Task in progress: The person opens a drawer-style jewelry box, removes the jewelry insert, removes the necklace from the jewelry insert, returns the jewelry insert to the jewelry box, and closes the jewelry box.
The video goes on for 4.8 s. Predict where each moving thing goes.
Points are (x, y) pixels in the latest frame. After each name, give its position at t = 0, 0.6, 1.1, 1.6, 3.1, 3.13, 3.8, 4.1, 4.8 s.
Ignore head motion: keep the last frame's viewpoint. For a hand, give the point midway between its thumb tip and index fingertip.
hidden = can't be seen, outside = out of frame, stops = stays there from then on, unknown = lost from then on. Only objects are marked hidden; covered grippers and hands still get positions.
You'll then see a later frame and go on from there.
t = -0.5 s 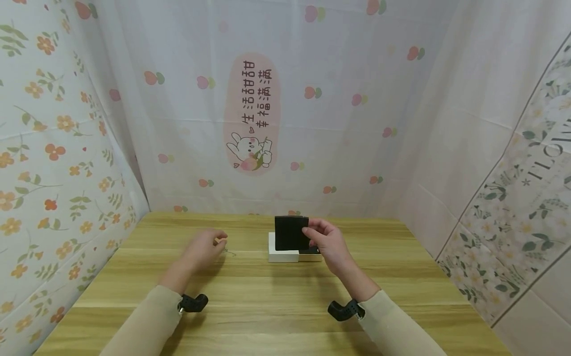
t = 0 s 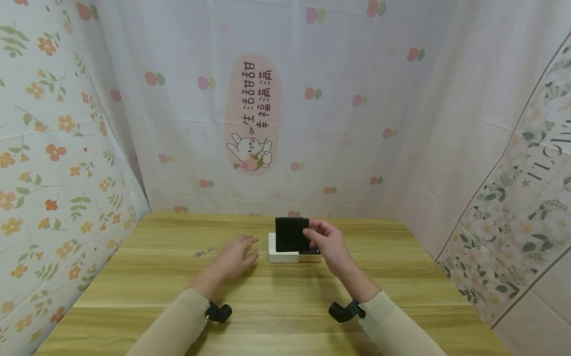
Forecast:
black jewelry insert: (292, 234) (291, 236) (292, 235) (297, 232) (310, 233) (310, 234) (311, 239) stops
left hand: (260, 247) (277, 252) stops
right hand: (308, 230) (307, 231) (308, 232) (311, 229) (324, 229) (324, 229) (325, 235) stops

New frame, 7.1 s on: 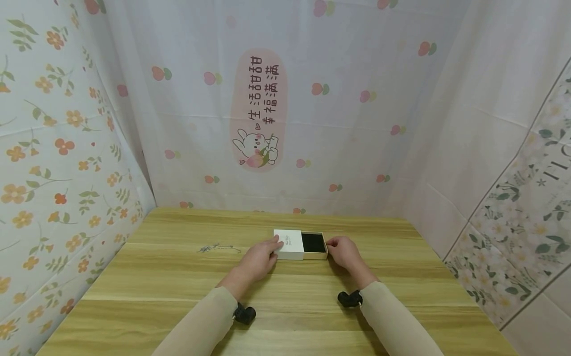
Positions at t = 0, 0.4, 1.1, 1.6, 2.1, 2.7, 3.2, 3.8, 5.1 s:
right hand: (331, 247) (329, 246) (326, 246) (323, 246) (320, 247) (317, 246) (315, 247) (310, 246) (306, 247)

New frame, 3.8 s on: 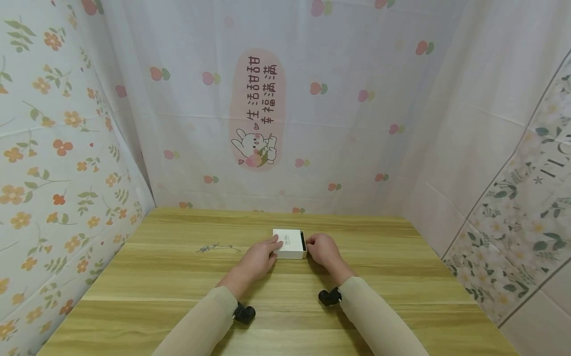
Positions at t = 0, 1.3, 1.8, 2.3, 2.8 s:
white drawer-style jewelry box: (288, 243) (288, 243) (288, 242) (286, 237) (282, 225)
left hand: (281, 250) (283, 251) (294, 254) (302, 258) (297, 242)

